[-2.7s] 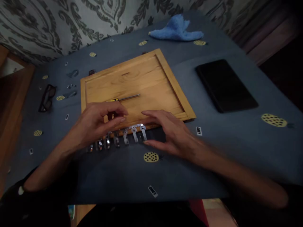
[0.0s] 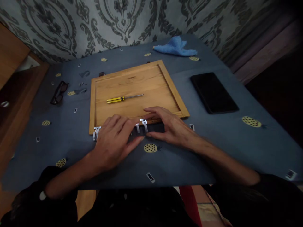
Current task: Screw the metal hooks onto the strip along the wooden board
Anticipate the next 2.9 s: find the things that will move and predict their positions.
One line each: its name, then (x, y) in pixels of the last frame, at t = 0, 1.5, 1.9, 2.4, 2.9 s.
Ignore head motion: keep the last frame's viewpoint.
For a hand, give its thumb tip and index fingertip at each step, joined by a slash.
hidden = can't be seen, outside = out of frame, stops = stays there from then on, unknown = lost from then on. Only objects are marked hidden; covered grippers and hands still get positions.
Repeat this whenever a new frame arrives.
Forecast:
yellow-handled screwdriver: (124, 98) (124, 98) (122, 98) (165, 71) (166, 96)
left hand: (142, 135)/(140, 123) (147, 133)/(142, 115) stops
right hand: (147, 133)/(142, 111) (150, 107)/(140, 100) (123, 99)/(117, 97) (152, 73)/(164, 68) (157, 94)/(174, 91)

